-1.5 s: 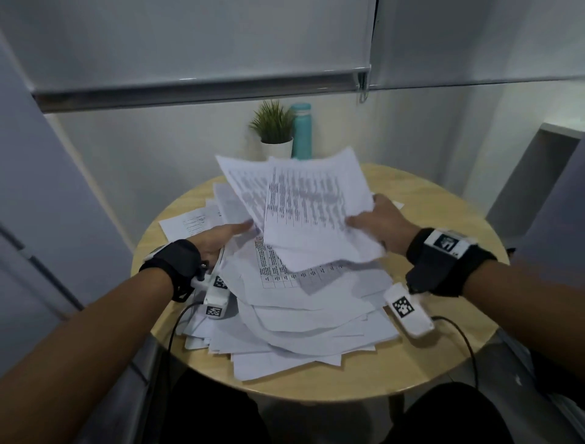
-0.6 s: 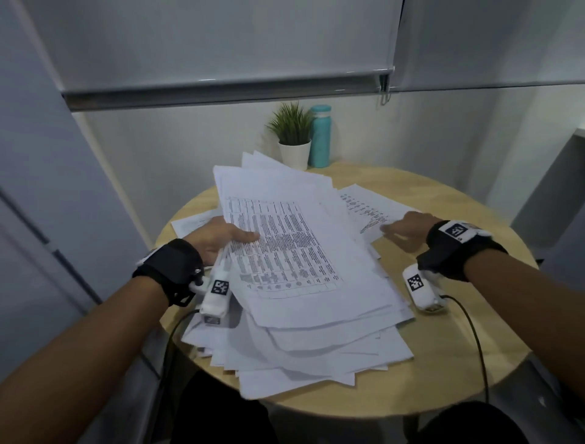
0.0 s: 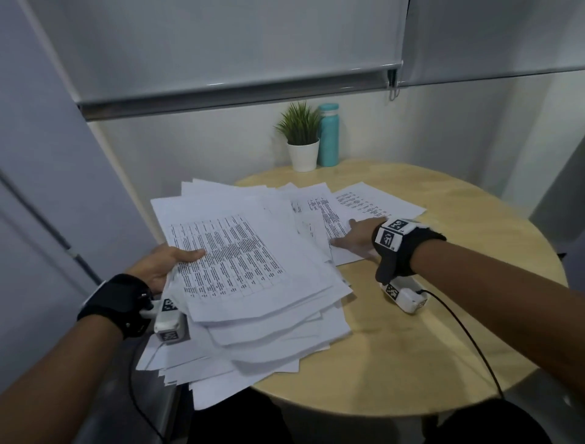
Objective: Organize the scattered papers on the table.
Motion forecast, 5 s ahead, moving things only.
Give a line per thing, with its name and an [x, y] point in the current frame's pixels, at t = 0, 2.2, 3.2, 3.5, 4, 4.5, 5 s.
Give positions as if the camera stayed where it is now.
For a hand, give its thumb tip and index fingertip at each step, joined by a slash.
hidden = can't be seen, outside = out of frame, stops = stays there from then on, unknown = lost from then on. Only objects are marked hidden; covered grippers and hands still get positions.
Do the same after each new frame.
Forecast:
thick stack of printed papers: [242, 284] [263, 298] [305, 293] [297, 297] [263, 286] [260, 303] [263, 304]
bunch of printed sheets: [324, 218] [346, 204] [328, 297] [316, 301] hidden hidden hidden
loose sheet with printed table: [377, 203] hidden [400, 217] [395, 220] [385, 214] [332, 214] [328, 205]
left hand: [200, 258]/[210, 250] [255, 256]/[250, 254] [257, 259]/[259, 241] [252, 261]/[254, 244] [214, 262]/[222, 252] stops
right hand: [329, 234]/[357, 218] [363, 142]/[374, 131] [411, 242]/[426, 233] [401, 246]/[416, 231] [420, 217]/[426, 210] [347, 225]/[362, 210] [354, 219]/[364, 215]

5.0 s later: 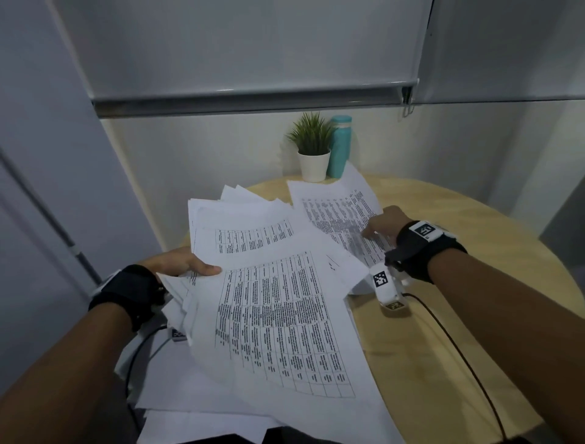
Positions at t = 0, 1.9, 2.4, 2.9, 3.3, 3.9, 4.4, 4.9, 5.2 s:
thick stack of printed papers: [270, 316] [320, 309] [314, 331] [321, 312] [321, 325] [326, 329] [320, 321] [325, 313] [326, 306]
loose sheet with printed table: [343, 218] [444, 33] [367, 185] [468, 97] [387, 240] [354, 264] [338, 277] [352, 239] [374, 258]
left hand: [223, 273]/[232, 256] [271, 277]/[267, 272] [279, 234]/[281, 243] [280, 272]/[278, 265] [271, 267]/[271, 265] [265, 261]/[270, 266] [271, 263]/[274, 261] [276, 272]/[278, 261] [272, 269]/[272, 259]
right hand: [366, 233]/[377, 230] outside [395, 198]/[399, 203] [519, 97]/[512, 107] [419, 244]/[421, 244] [360, 236]/[358, 215] [317, 251]/[326, 241] [357, 205]/[369, 203] [388, 237]/[405, 213]

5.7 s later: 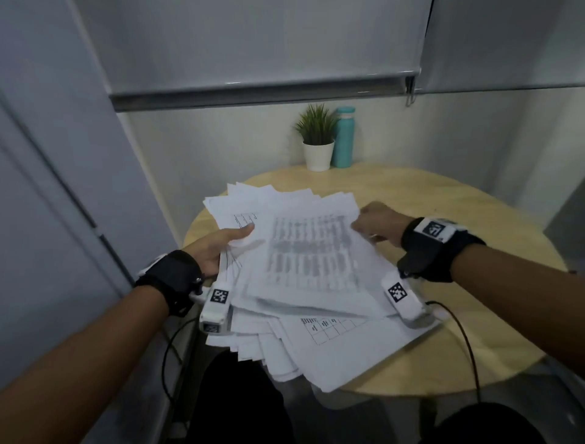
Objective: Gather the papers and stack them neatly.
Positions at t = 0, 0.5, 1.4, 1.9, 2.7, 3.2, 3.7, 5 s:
thick stack of printed papers: [302, 288] [248, 247] [360, 272] [355, 112] [353, 124] [353, 124] [345, 131] [371, 116]
left hand: [257, 230]/[264, 227] [209, 239]/[211, 233] [313, 255]/[319, 237] [310, 82]/[259, 79] [320, 113]/[297, 107] [320, 86]/[300, 85] [308, 74]/[283, 82] outside/[280, 22]
right hand: [357, 229]/[356, 229] [347, 218]/[356, 234] [407, 248]/[395, 240] [419, 90]/[425, 67] [411, 97]/[417, 91] [398, 121]/[413, 97] [396, 110]/[406, 99] [422, 100]/[435, 89]

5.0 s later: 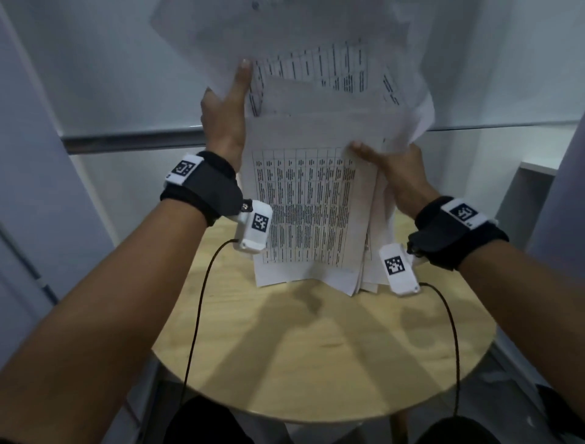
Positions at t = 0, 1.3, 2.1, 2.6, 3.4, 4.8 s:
thick stack of printed papers: [315, 160] [334, 246] [320, 161] [323, 163] stops
left hand: [245, 59]/[231, 83] [298, 243]/[302, 226] [290, 180]/[278, 167] [292, 162]/[285, 168] [306, 152]/[283, 150] [257, 100]/[244, 89]
right hand: [354, 148]/[364, 138] [354, 211]/[371, 211] [342, 175]/[356, 167] [337, 187]/[349, 176] [355, 136]/[383, 135] [353, 161]/[372, 148]

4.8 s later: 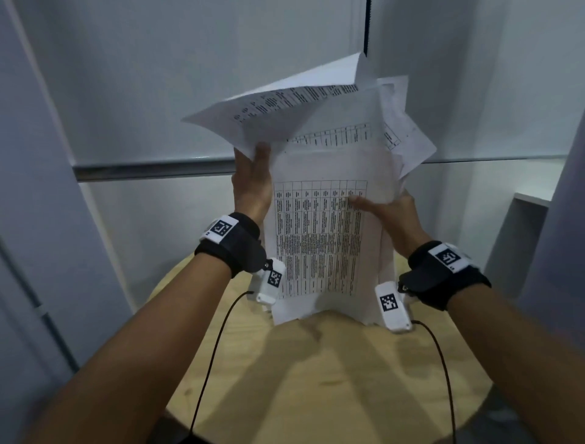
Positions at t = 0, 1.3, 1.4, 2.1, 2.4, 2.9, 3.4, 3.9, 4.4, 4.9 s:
thick stack of printed papers: [324, 201] [324, 204] [325, 203] [323, 203] [323, 202] [330, 210] [333, 207] [329, 213] [312, 228] [336, 213]
left hand: [262, 143]/[249, 132] [261, 153]/[246, 150] [253, 142]/[244, 132] [265, 190]/[290, 194] [299, 227]/[288, 211] [312, 203]/[292, 203] [305, 201]/[273, 202] [302, 208]/[287, 204] [279, 219]/[273, 211] [294, 195]/[290, 192]
right hand: [350, 199]/[369, 185] [347, 215]/[363, 204] [348, 215]/[360, 203] [348, 214]/[357, 202] [346, 213]/[356, 198] [353, 225]/[359, 211] [414, 156]/[419, 172] [412, 148]/[406, 172] [376, 273]/[381, 280] [397, 169]/[378, 167]

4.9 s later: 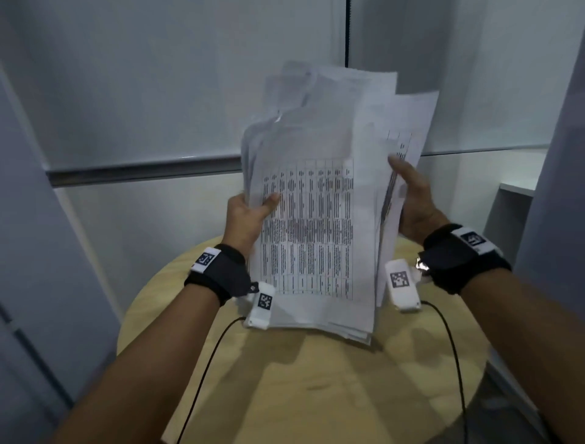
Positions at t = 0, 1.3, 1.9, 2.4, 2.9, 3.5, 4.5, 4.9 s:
thick stack of printed papers: [320, 211] [323, 210] [328, 209] [324, 210] [324, 177] [326, 201] stops
left hand: [276, 194]/[273, 191] [297, 186]/[285, 185] [287, 180]/[280, 181] [300, 183]/[284, 175] [293, 147]/[280, 161] [296, 138]/[289, 154] [281, 110]/[273, 140] [280, 132]/[270, 145]
right hand: [380, 163]/[360, 162] [361, 192]/[361, 188] [406, 167]/[381, 189] [351, 195]/[365, 193] [343, 149]/[364, 139] [356, 130]/[382, 137] [384, 95]/[393, 130] [374, 125]/[386, 135]

